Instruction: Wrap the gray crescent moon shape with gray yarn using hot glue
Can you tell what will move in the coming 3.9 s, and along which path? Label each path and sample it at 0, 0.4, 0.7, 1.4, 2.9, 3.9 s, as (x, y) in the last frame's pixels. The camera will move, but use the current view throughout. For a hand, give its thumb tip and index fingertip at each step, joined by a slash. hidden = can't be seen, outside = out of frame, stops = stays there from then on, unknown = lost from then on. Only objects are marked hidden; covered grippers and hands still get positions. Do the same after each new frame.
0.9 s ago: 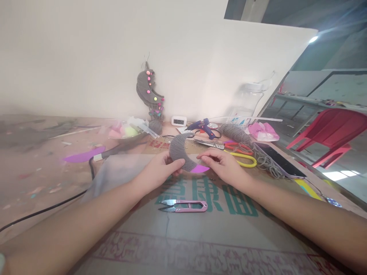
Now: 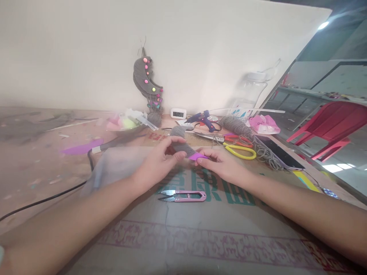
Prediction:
gray yarn-wrapped crescent with purple tip: (181, 145) (183, 147) (183, 147) (183, 148) (188, 152) (190, 157)
left hand: (187, 153)/(183, 140) (190, 159)/(186, 145) (189, 158)/(186, 145) (182, 148)/(184, 145) (189, 160)/(191, 155) (193, 169)/(195, 151)
right hand: (194, 159)/(194, 166) (194, 161)/(193, 168) (194, 162)/(193, 168) (199, 152)/(190, 151) (194, 158)/(196, 165) (193, 159)/(201, 168)

